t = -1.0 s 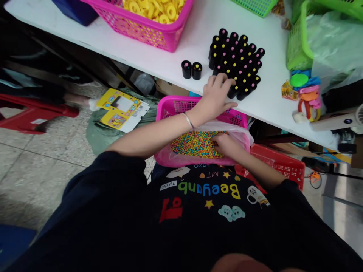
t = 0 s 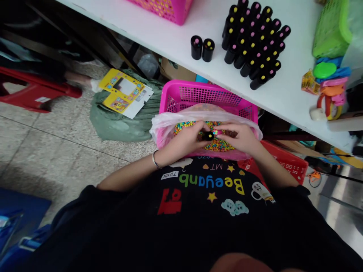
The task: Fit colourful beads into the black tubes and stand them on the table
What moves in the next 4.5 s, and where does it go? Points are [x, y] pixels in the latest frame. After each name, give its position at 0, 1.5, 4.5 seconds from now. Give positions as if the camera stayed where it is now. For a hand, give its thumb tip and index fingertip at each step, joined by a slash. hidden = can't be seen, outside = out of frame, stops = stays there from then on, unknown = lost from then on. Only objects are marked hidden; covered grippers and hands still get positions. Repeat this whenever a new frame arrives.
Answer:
black tube with yellow tip: [208, 136] [187, 45] [187, 45]
black tube with yellow tip: [258, 82] [258, 82] [212, 60]
left hand: [208, 141]/[208, 133] [238, 88]/[240, 62] [214, 70]/[215, 53]
right hand: [217, 135]/[211, 129] [223, 138]/[214, 139] unknown

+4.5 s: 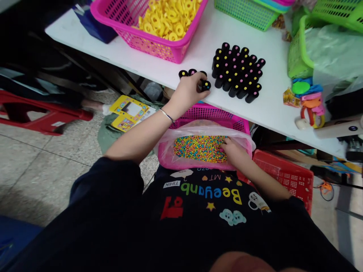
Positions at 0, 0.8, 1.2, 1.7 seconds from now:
black tube with pink tip: [219, 81] [222, 82] [223, 83] [200, 149]
left hand: [206, 94]/[207, 81] [222, 86]/[224, 76] [225, 92]/[228, 82] [203, 153]/[207, 146]

